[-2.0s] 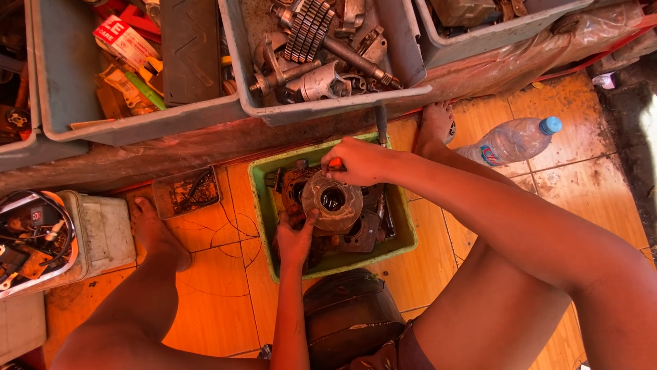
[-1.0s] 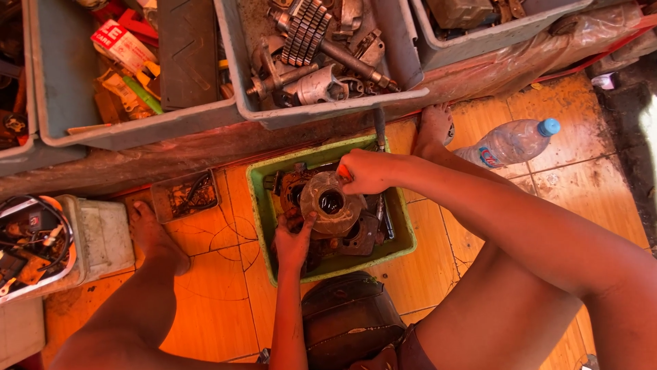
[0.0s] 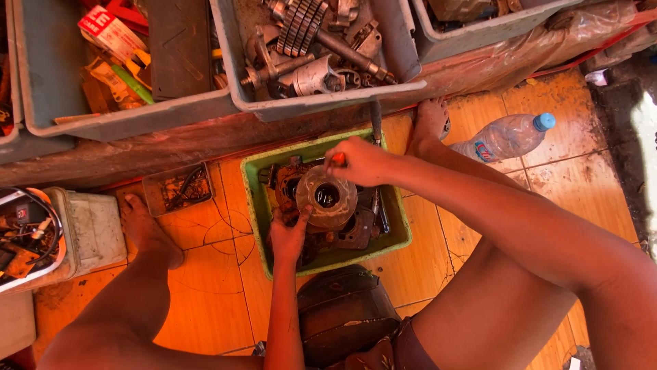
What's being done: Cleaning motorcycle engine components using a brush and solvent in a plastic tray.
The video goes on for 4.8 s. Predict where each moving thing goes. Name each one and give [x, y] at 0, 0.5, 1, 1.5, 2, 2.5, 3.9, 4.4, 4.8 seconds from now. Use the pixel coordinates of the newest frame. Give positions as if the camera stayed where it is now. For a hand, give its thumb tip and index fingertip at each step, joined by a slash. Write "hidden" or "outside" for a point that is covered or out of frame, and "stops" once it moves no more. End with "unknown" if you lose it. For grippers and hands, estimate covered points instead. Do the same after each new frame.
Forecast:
small brush with orange handle: [337, 160] [335, 188] [341, 171] [318, 167] [310, 198] [311, 204] [349, 186] [341, 184] [330, 178]
left hand: [314, 202]/[280, 208] [315, 202]/[281, 209] [315, 203]/[285, 209] [306, 200]/[280, 210] [289, 205]/[279, 210] [288, 206]/[280, 210] [302, 203]/[292, 199] stops
right hand: [331, 179]/[331, 176] [335, 203]/[348, 202] [342, 178]/[342, 178] [311, 180]/[312, 176] [309, 208]/[314, 210] [311, 214]/[312, 216] [351, 190]/[362, 191] [341, 194]/[349, 192] [329, 187]/[334, 184]

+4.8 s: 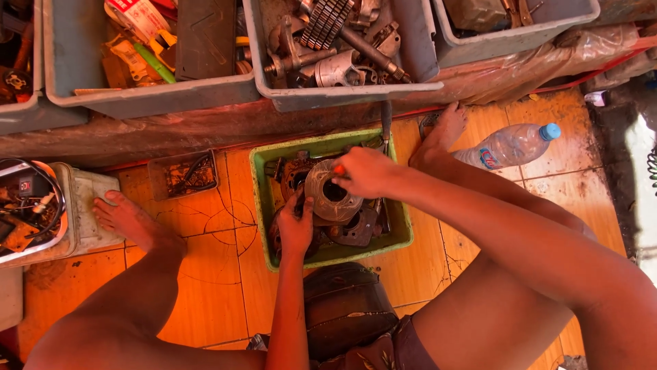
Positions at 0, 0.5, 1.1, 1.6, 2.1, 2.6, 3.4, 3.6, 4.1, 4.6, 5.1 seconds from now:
small brush with orange handle: [340, 171] [323, 167] [319, 158] [320, 174] [335, 162] [333, 162] [324, 165] [322, 171] [322, 175] [319, 179] [315, 181]
left hand: [311, 196]/[302, 189] [311, 197]/[302, 189] [285, 194]/[284, 192] [280, 199]/[281, 198] stops
right hand: [339, 179]/[343, 177] [321, 170]/[323, 169] [311, 165]/[309, 163] [314, 181]/[315, 172] [324, 173]/[323, 162] [327, 170]/[327, 171] [320, 175]/[307, 155] [319, 179]/[301, 157] [318, 177]/[299, 147] [318, 181]/[298, 151] [314, 184]/[293, 155]

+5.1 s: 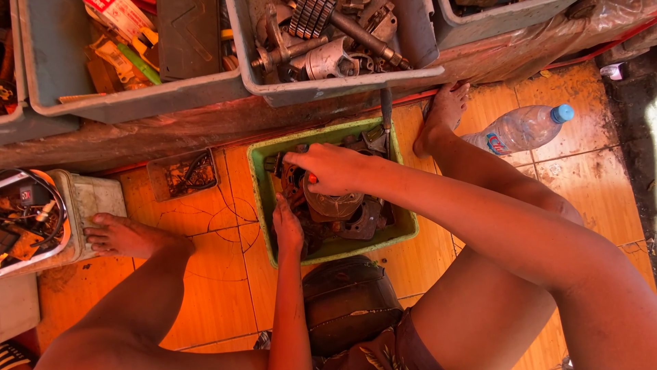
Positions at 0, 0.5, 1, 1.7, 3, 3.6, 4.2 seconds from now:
small brush with orange handle: [312, 179] [317, 168] [323, 162] [309, 177] [351, 195] [365, 181] [364, 173]
left hand: [277, 193]/[280, 194] [277, 193]/[280, 190] [279, 195]/[277, 193] [278, 195]/[276, 193] [282, 189]/[279, 192] [303, 189]/[294, 189] [296, 189]/[291, 190]
right hand: [311, 181]/[289, 153] [313, 175]/[294, 144] [318, 167]/[299, 137] [303, 188]/[296, 184] [345, 211]/[331, 197] [357, 189]/[348, 173] [358, 185]/[357, 187]

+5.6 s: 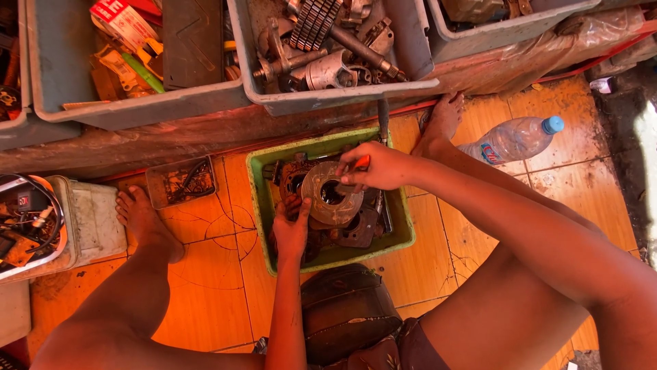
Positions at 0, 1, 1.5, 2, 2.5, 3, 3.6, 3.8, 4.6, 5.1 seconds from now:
small brush with orange handle: [358, 164] [329, 156] [323, 161] [315, 175] [316, 194] [323, 189] [342, 191] [350, 195] [350, 179] [342, 192]
left hand: [313, 189]/[282, 196] [321, 201]/[291, 196] [285, 199]/[283, 195] [274, 195]/[280, 191] stops
right hand: [348, 175]/[344, 165] [319, 161]/[318, 156] [318, 171]/[313, 167] [301, 188]/[303, 178] [305, 208]/[306, 208] [311, 205]/[309, 201] [331, 210]/[331, 204] [349, 201]/[341, 195] [348, 188]/[336, 181] [340, 198]/[330, 193]

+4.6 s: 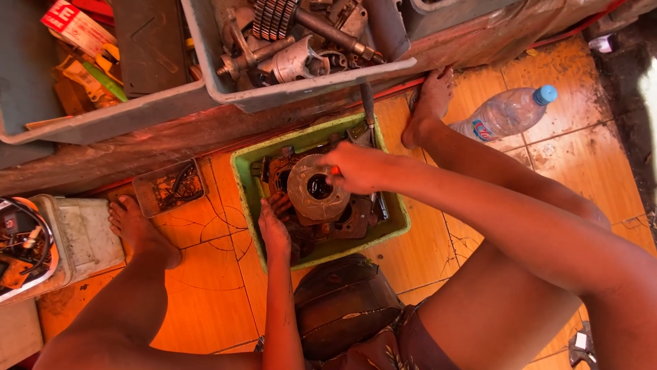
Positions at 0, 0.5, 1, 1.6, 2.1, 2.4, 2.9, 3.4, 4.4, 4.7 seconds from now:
small brush with orange handle: [335, 172] [329, 186] [327, 152] [320, 168] [325, 167] [324, 173] [324, 184] [324, 186] [330, 158] [325, 185]
left hand: [262, 194]/[264, 190] [261, 195]/[263, 191] [264, 196]/[267, 192] [274, 189]/[271, 192] [280, 190]/[283, 192] [280, 191]/[282, 193] [281, 192]/[286, 194] [281, 193]/[288, 195] [311, 186]/[272, 193] [307, 186]/[273, 194]
right hand: [333, 181]/[321, 175] [327, 192]/[317, 188] [319, 161]/[315, 161] [313, 173]/[305, 171] [316, 179]/[311, 176] [313, 188]/[310, 178] [318, 188]/[312, 185] [315, 189]/[317, 189] [320, 168]/[319, 169] [319, 195]/[326, 195]

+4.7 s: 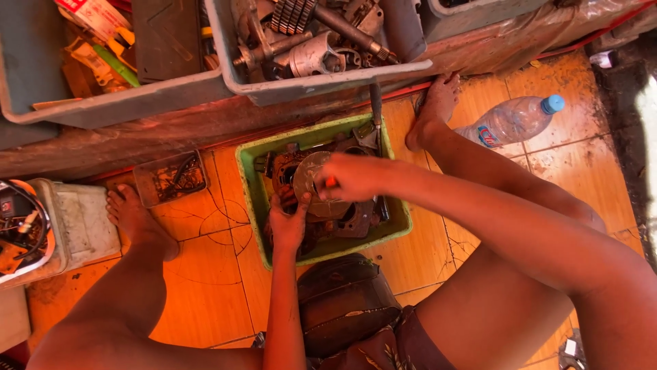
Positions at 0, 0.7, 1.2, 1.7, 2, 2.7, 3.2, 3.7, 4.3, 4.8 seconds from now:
small brush with orange handle: [330, 183] [322, 187] [327, 191] [325, 186] [321, 198] [320, 175] [290, 174] [280, 179] [287, 172] [321, 175]
right hand: [323, 193]/[330, 194] [313, 191]/[316, 190] [334, 216]/[319, 207] [332, 220]/[310, 214] [326, 201]/[310, 185] [328, 187]/[327, 184] [299, 194]/[308, 182] [279, 187]/[301, 186] [285, 186]/[303, 186] [320, 184]/[324, 178]

